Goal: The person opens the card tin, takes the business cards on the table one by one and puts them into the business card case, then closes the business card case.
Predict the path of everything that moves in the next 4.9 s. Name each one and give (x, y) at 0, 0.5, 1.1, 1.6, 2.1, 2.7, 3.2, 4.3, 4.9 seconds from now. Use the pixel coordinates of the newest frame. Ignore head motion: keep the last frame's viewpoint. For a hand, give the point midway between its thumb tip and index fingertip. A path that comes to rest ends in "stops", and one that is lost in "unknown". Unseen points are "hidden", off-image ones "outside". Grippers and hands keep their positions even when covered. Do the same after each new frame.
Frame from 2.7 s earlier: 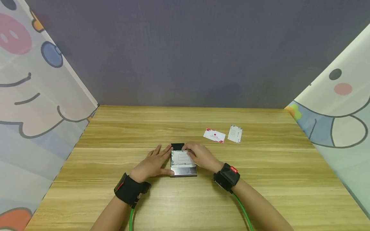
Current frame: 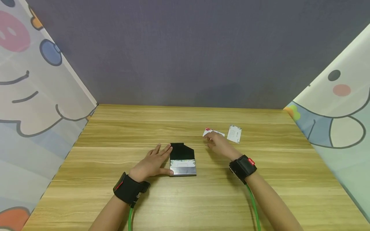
white business card with red flowers: (213, 133) (213, 134) (213, 135) (213, 136) (212, 137) (212, 140) (202, 143) (183, 155) (182, 160)
black and silver business card case: hidden hidden hidden hidden hidden hidden (183, 160) (183, 168) hidden
right hand: (205, 143) (215, 136) (217, 136) (217, 138) (217, 138) (217, 137) (206, 140) (184, 153) (183, 158)

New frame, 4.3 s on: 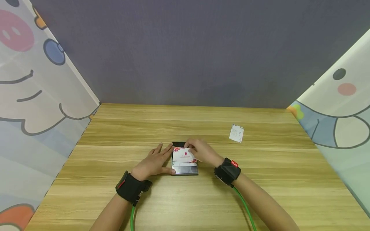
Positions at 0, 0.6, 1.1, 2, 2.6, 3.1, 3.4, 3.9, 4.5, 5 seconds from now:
white business card with red flowers: (185, 155) (184, 159) (184, 163) stops
white business card with gray floral pattern: (236, 133) (236, 133) (236, 133) (236, 133) (236, 133) (236, 133) (236, 133) (235, 131) (231, 132) (227, 136)
black and silver business card case: (185, 167) hidden hidden hidden hidden hidden (184, 159) (185, 159) (185, 160) hidden
right hand: (186, 152) (185, 157) (185, 165) (184, 166) (191, 154) (214, 141) (227, 137) (233, 137) (230, 140) (229, 140)

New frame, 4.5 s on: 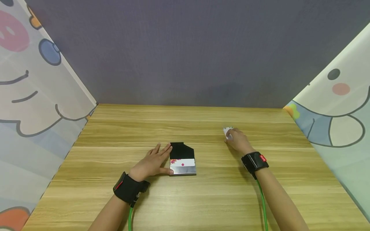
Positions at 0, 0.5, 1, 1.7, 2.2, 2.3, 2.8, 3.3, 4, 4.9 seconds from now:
white business card with gray floral pattern: (228, 132) (224, 136) (225, 137) (225, 139) (224, 140) (223, 140) (208, 142) (189, 148) (182, 154) (182, 159)
right hand: (228, 140) (226, 139) (230, 140) (229, 140) (229, 137) (228, 137) (213, 138) (193, 145) (185, 151) (184, 159)

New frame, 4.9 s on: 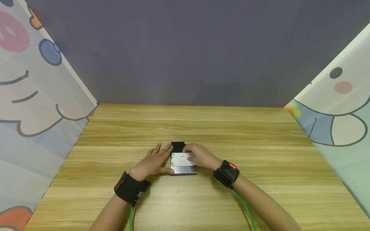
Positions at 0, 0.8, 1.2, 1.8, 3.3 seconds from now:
right hand: (184, 158) (184, 166) (188, 159) (189, 161) unknown

